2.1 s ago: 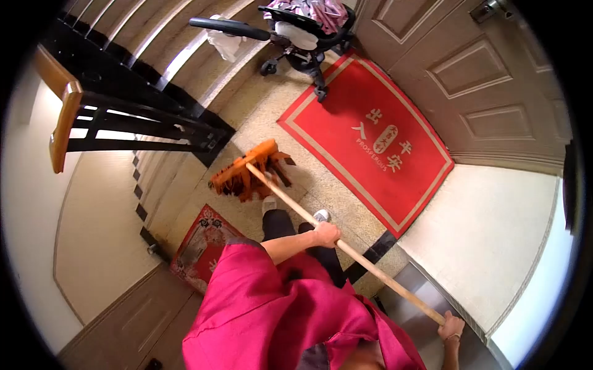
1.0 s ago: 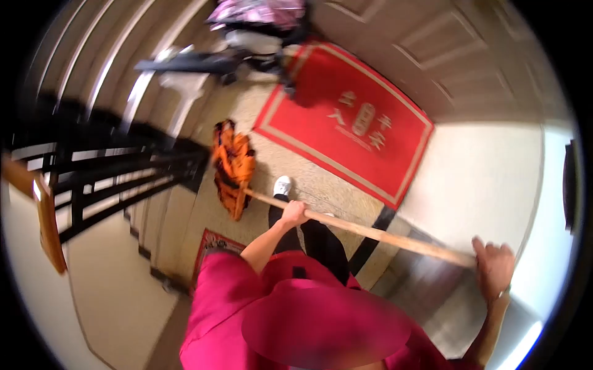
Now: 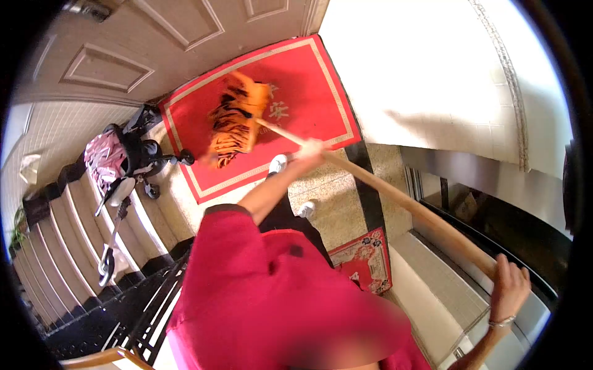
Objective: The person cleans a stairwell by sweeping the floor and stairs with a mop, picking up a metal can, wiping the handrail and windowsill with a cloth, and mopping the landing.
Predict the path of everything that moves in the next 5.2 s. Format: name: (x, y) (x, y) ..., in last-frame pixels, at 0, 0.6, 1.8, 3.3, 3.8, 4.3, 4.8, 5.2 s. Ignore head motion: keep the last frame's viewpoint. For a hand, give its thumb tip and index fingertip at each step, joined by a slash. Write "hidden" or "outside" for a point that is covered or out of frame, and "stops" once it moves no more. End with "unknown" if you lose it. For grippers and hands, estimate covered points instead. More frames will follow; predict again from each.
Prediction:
orange mop with wooden handle: (296, 140) (340, 96) (228, 287) (235, 294) (179, 269) (131, 173) (121, 107) (96, 122)
black stroller with pink canopy: (122, 176) (122, 176) (122, 176) (122, 176) (122, 176) (125, 190) (127, 199) (173, 242)
left hand: (326, 157)/(326, 154) (398, 138)/(397, 134) (253, 249)/(251, 249) (246, 287)/(245, 288) (205, 247)/(203, 249) (120, 246)/(121, 255) (128, 264)/(130, 263) (194, 321)/(196, 318)

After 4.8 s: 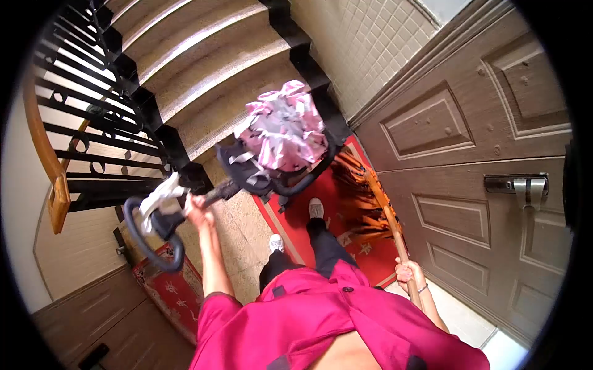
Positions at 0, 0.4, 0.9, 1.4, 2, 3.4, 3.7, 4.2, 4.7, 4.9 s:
orange mop with wooden handle: (391, 220) (387, 182) (336, 156) (344, 168) (354, 178) (301, 29) (299, 15) (218, 37) (217, 46) (244, 44)
black stroller with pink canopy: (264, 159) (222, 220) (213, 242) (200, 190) stops
left hand: (188, 194)/(192, 201) (155, 278)/(162, 285) (170, 318)/(171, 315) (274, 270)/(273, 271) (389, 236)/(388, 235) (342, 94)/(339, 88) (321, 50)/(320, 48) (265, 43)/(263, 40) (246, 77)/(242, 74) (275, 75)/(274, 71)
right hand: (403, 262)/(398, 259) (401, 217)/(396, 212) (381, 196)/(382, 189) (405, 236)/(404, 226) (437, 310)/(440, 304) (413, 211)/(415, 209) (435, 146)/(436, 139) (441, 81)/(427, 62) (418, 75)/(413, 64) (442, 139)/(439, 125)

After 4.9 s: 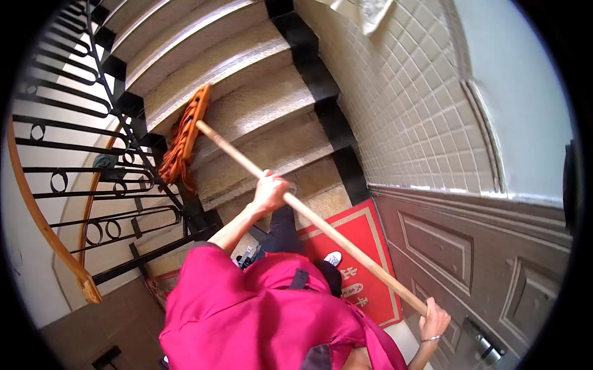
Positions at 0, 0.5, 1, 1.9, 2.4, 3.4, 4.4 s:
orange mop with wooden handle: (245, 161) (262, 179) (276, 193) (324, 220) (342, 228) (360, 262) (317, 292)

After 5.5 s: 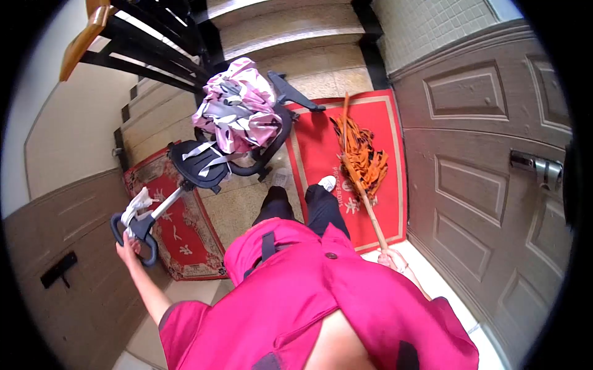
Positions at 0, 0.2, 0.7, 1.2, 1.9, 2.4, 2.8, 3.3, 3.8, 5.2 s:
orange mop with wooden handle: (365, 199) (359, 204) (314, 254) (289, 310) (292, 292) (294, 275) (241, 280) (141, 238) (101, 199) (129, 183)
black stroller with pink canopy: (227, 137) (228, 134) (243, 122) (251, 118) (255, 109) (269, 90) (279, 89) stops
left hand: (124, 232)/(127, 236) (124, 231)/(125, 234) (115, 196)/(113, 198) (105, 163)/(104, 166) (120, 186)/(119, 187) (116, 137)/(118, 140) (112, 184)/(121, 174) (154, 245)/(155, 244) (110, 198)/(106, 194) (133, 224)/(133, 222)
right hand: (383, 251)/(381, 251) (372, 262)/(371, 262) (305, 326)/(301, 319) (254, 357)/(253, 351) (277, 315)/(278, 313) (291, 300)/(293, 306) (243, 316)/(243, 317) (151, 273)/(152, 271) (108, 220)/(109, 214) (151, 302)/(153, 301)

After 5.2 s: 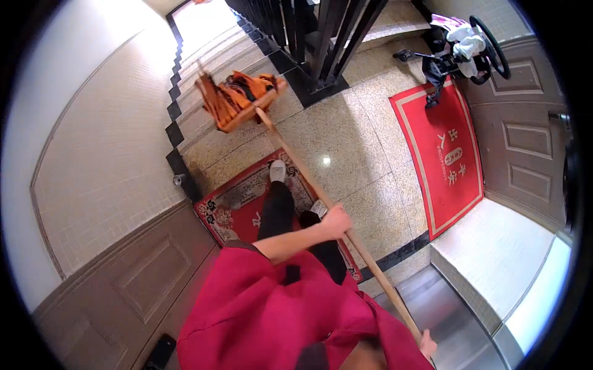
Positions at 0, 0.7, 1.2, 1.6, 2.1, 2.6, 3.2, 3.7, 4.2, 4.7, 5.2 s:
orange mop with wooden handle: (296, 163) (281, 121) (274, 153) (283, 159) (333, 163) (232, 146) (148, 85) (106, 100) (113, 89) (127, 58) (144, 45)
left hand: (342, 233)/(341, 229) (289, 168)/(290, 166) (292, 239)/(294, 236) (304, 263)/(306, 259) (349, 214)/(349, 211) (290, 171)/(288, 167) (147, 89)/(145, 96) (110, 91)/(107, 99) (101, 86)/(98, 91) (124, 54)/(124, 55) (146, 42)/(145, 46)
right hand: (415, 341)/(422, 334) (349, 320)/(354, 314) (326, 314)/(331, 308) (332, 359)/(337, 357) (404, 343)/(408, 338) (476, 237)/(469, 232) unknown

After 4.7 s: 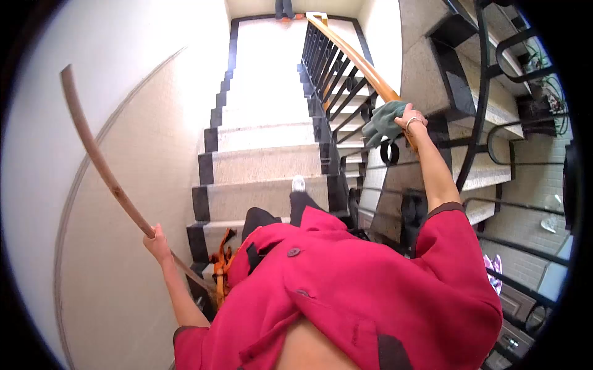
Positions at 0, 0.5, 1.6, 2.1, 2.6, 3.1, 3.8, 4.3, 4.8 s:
orange mop with wooden handle: (167, 250) (189, 177) (217, 174) (226, 242) (227, 237) (213, 283) (248, 264) (247, 247) (220, 294)
gray-green cloth: (385, 121) (364, 85) (318, 51) hidden hidden hidden hidden hidden hidden
small metal can: (200, 308) (200, 308) (200, 308) (200, 308) (200, 308) (200, 308) (200, 308) (198, 310) (229, 332)
left hand: (157, 225)/(158, 237) (193, 169)/(191, 177) (219, 162)/(218, 164) (233, 219)/(231, 221) (213, 199)/(212, 201) (199, 259)/(196, 261) (200, 304)/(202, 316) (196, 306)/(198, 319) (222, 329)/(231, 343)
right hand: (398, 120)/(412, 107) (371, 82)/(384, 73) (283, 83)/(273, 83) (234, 123)/(231, 124) (201, 97)/(198, 98) (176, 160)/(175, 163) (185, 162)/(185, 164) (192, 184)/(192, 184) (209, 270)/(211, 270)

